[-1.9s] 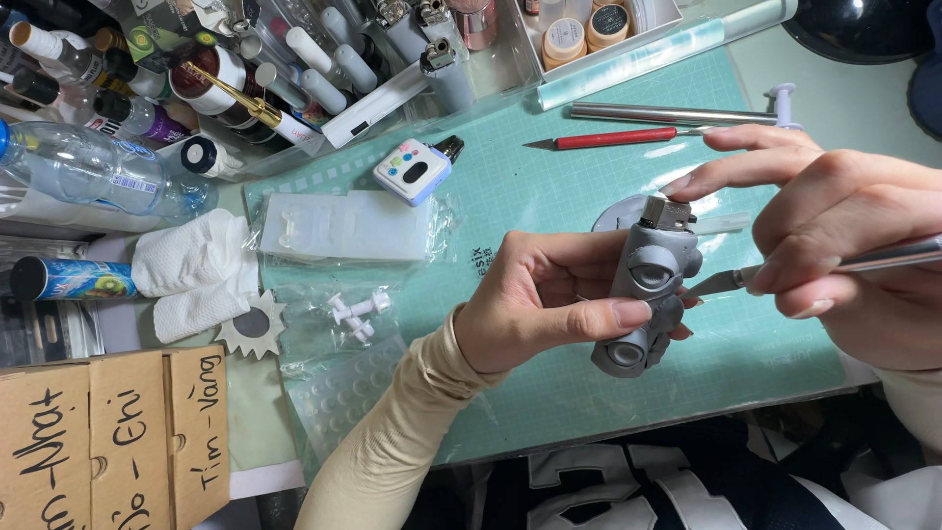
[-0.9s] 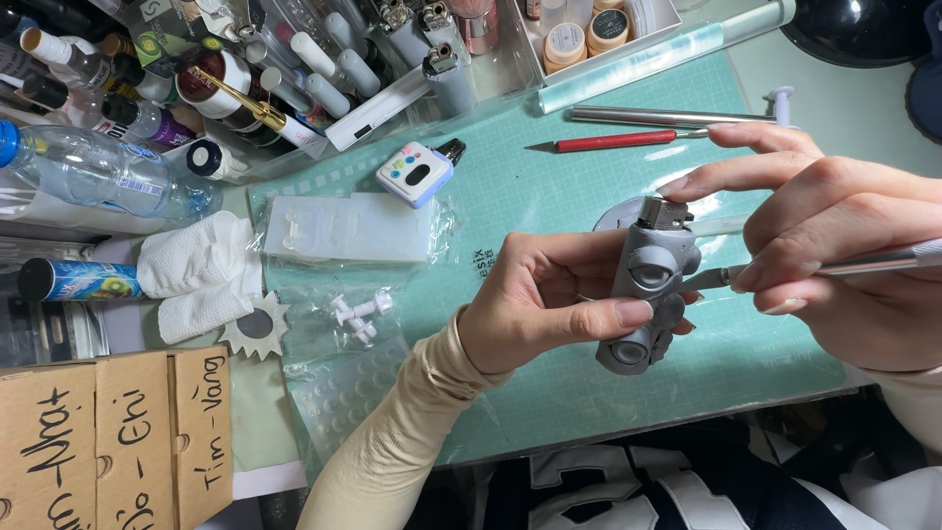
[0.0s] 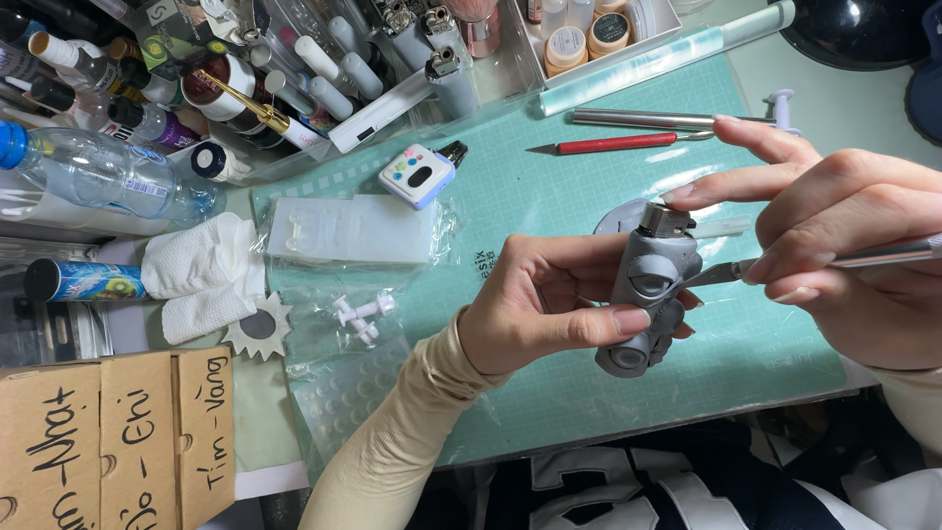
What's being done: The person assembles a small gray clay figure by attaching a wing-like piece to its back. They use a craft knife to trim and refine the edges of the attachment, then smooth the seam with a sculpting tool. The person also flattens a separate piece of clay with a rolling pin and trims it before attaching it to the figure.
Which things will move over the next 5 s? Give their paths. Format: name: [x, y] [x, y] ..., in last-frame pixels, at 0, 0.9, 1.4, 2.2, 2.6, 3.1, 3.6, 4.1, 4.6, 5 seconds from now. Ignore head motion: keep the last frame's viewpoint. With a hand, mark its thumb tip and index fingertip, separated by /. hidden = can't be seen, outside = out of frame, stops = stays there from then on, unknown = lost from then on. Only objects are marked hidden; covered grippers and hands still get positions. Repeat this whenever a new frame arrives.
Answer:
gray clay figure sculpted on a lighter: [649, 291] [650, 299] [648, 296] [648, 297] [646, 291] [646, 274] [641, 265] [596, 215] [641, 257] [642, 257]
silver craft knife: [839, 261] [858, 248] [853, 293] [854, 295] [872, 304] [815, 273] [829, 267] [787, 221] [838, 269] [849, 258]
left hand: [628, 327]/[667, 255] [629, 336]/[668, 267] [628, 337]/[666, 270] [626, 341]/[664, 267] [622, 334]/[661, 259] [633, 317]/[652, 229] [630, 305]/[646, 224] [605, 255]/[590, 168] [640, 310]/[638, 208] [640, 306]/[640, 209]
right hand: [784, 285]/[772, 283] [837, 253]/[811, 278] [792, 343]/[784, 301] [780, 336]/[778, 303] [803, 327]/[800, 290] [704, 274]/[761, 266] [708, 283]/[780, 291] [690, 242]/[746, 225] [738, 280]/[803, 264] [769, 247]/[821, 227]

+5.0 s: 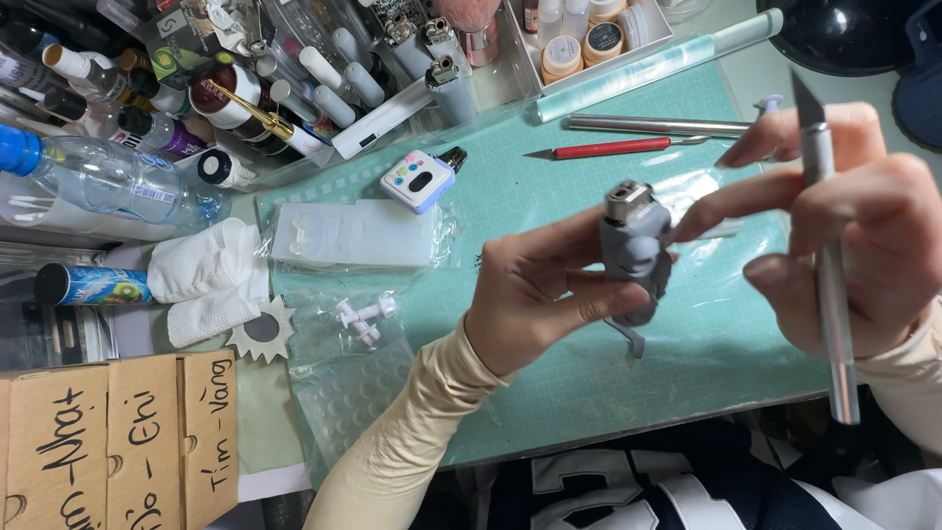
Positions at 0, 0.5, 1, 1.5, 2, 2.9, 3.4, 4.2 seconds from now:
gray clay figure sculpted on a lighter: [634, 253] [600, 206] [582, 203] [558, 198] [497, 177] [563, 204] [566, 234] [578, 243]
silver craft knife: [826, 247] [800, 291] [789, 361] [762, 431] [727, 406] [848, 256] [822, 251] outside
left hand: [633, 300]/[631, 208] [590, 213]/[608, 161] [573, 211]/[584, 159] [555, 204]/[552, 151] [492, 170]/[482, 124] [563, 199]/[568, 145] [550, 234]/[565, 183] [522, 202]/[518, 144]
right hand: [751, 239]/[799, 219] [694, 246]/[696, 180] [660, 268]/[676, 216] [621, 289]/[636, 230] [601, 282]/[635, 257] [734, 148]/[785, 128] [724, 158]/[770, 129] [788, 78]/[717, 128]

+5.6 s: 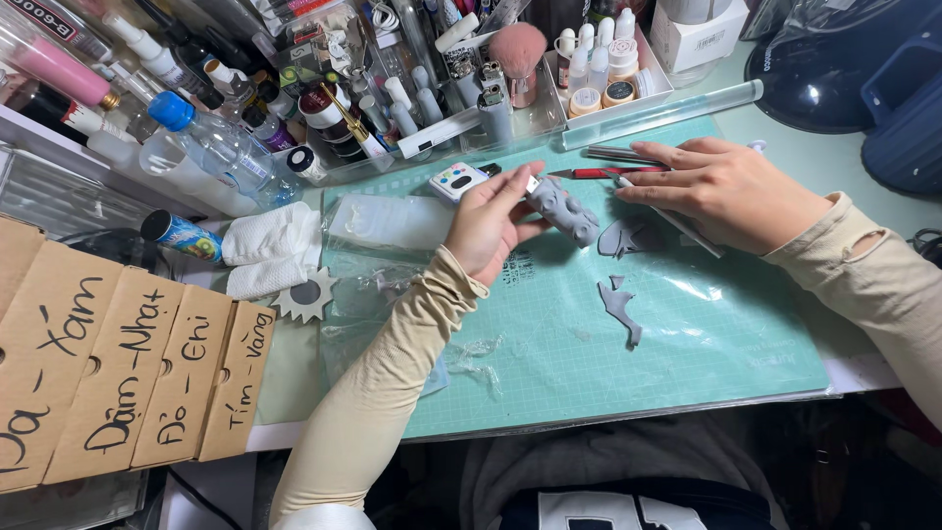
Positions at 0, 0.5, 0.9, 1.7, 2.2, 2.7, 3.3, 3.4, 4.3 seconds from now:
gray clay figure sculpted on a lighter: [561, 211] [566, 235] [562, 232] [544, 251] [518, 243] [499, 200] [509, 212] stops
silver craft knife: [670, 216] [674, 229] [642, 210] [651, 233] stops
flat gray clay sheet: [624, 237] [624, 237] [624, 237] [624, 237] [624, 237] [624, 237] [624, 237] [624, 237] [651, 280]
irregular gray clay scrap strip: [620, 309] [620, 309] [620, 309] [616, 309] [588, 273] [562, 224] stops
left hand: [517, 174]/[541, 165] [536, 191]/[560, 157] [534, 194]/[550, 146] [524, 193]/[538, 160] [502, 185]/[513, 151] [484, 160]/[486, 122] [508, 181]/[517, 145] [509, 182]/[520, 147] [634, 273]/[613, 259]
right hand: [663, 209]/[619, 192] [674, 206]/[626, 188] [636, 263]/[609, 237] [629, 312]/[600, 289] [605, 286]/[574, 259] [593, 250]/[584, 225] [644, 269]/[619, 224] [646, 265]/[632, 229] [653, 247]/[637, 224]

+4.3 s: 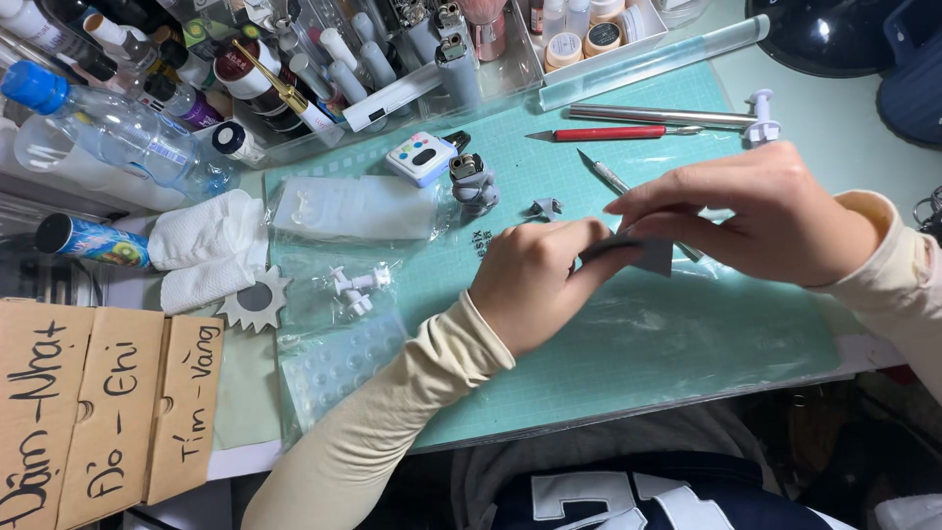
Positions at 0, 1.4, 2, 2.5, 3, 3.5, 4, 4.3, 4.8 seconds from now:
flat gray clay sheet: [642, 253] [681, 152] [667, 203] [620, 291] [599, 286] [606, 283] [612, 288] [586, 313] [618, 317]
left hand: [629, 264]/[602, 245] [554, 225]/[556, 226] [550, 194]/[557, 179] [614, 286]/[619, 222] [605, 292]/[601, 232] [639, 395]/[612, 270] [598, 284]/[619, 250] [566, 298]/[575, 254] [632, 438]/[605, 282]
right hand: [650, 230]/[630, 204] [696, 126]/[697, 107] [684, 186]/[664, 166] [630, 235]/[632, 193] [660, 214]/[651, 167] [656, 197]/[653, 175] [734, 82]/[748, 63] [794, 40]/[806, 32] [701, 83]/[697, 39]

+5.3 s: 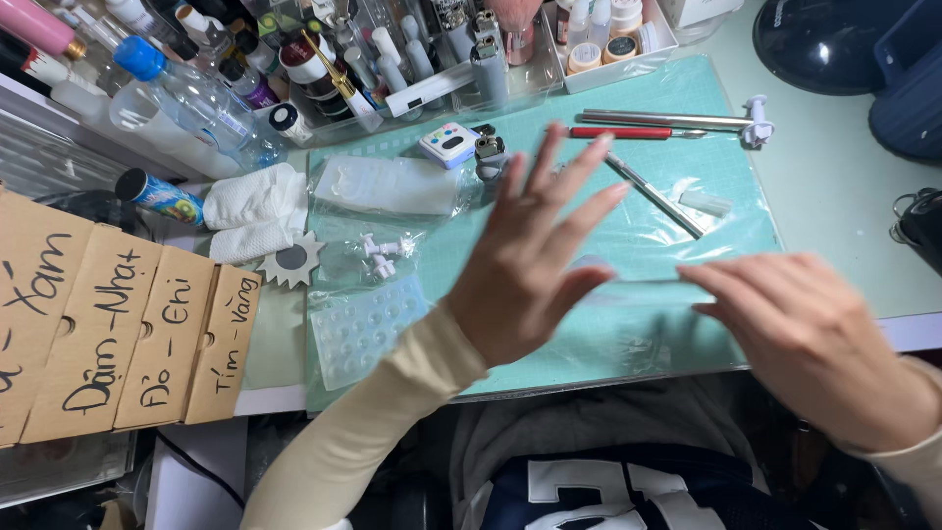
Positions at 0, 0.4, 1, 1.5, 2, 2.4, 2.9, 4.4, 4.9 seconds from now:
flat gray clay sheet: [593, 277] [593, 277] [593, 277] [593, 277] [593, 277] [586, 257] [605, 299] [605, 288] [597, 276]
clear acrylic rolling pin: [648, 293] [651, 281] [645, 278] [649, 299] [643, 259] [644, 251] [654, 305] [652, 292] [646, 285]
left hand: [607, 275]/[615, 192] [652, 231]/[675, 154] [659, 224]/[675, 137] [649, 312]/[637, 170] [647, 237]/[640, 83] [659, 213]/[651, 72] [624, 347]/[625, 196] [637, 335]/[624, 182] [636, 313]/[609, 159]
right hand: [703, 308]/[695, 262] [689, 305]/[677, 243] [672, 346]/[694, 221] [666, 412]/[684, 275] [673, 314]/[684, 195] [669, 297]/[686, 183] [657, 426]/[686, 277] [657, 411]/[690, 257] [660, 399]/[690, 247]

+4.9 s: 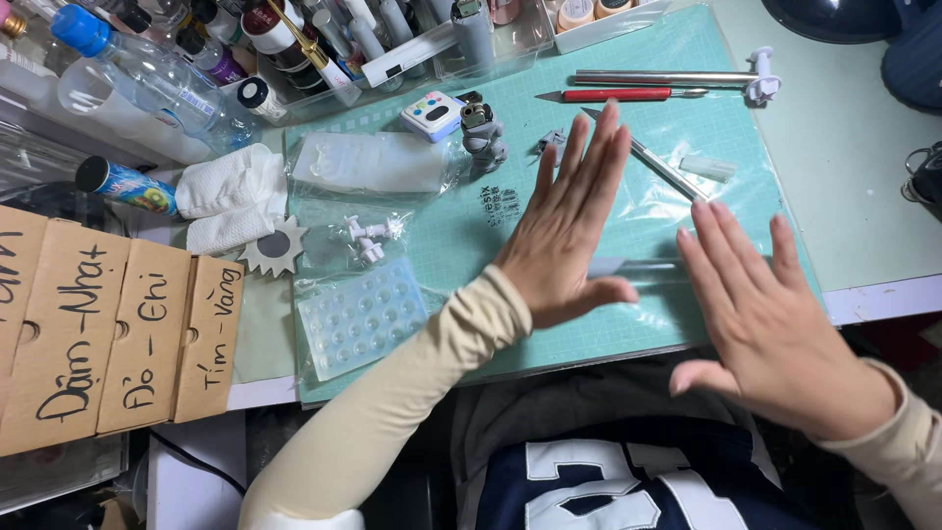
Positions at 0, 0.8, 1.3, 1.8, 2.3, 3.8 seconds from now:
flat gray clay sheet: [603, 268] [587, 239] [577, 222] [544, 229] [551, 235] [563, 235]
clear acrylic rolling pin: [651, 269] [649, 210] [617, 230] [591, 251] [594, 254] [615, 236]
left hand: [642, 300]/[610, 135] [674, 183]/[693, 26] [573, 253]/[537, 255] [537, 231]/[548, 233] [545, 233]/[548, 237] [521, 248]/[542, 263]
right hand: [667, 388]/[697, 228] [661, 238]/[667, 135] [669, 266]/[685, 227] [614, 295]/[647, 271] [613, 306]/[652, 282] [674, 307]/[648, 278]

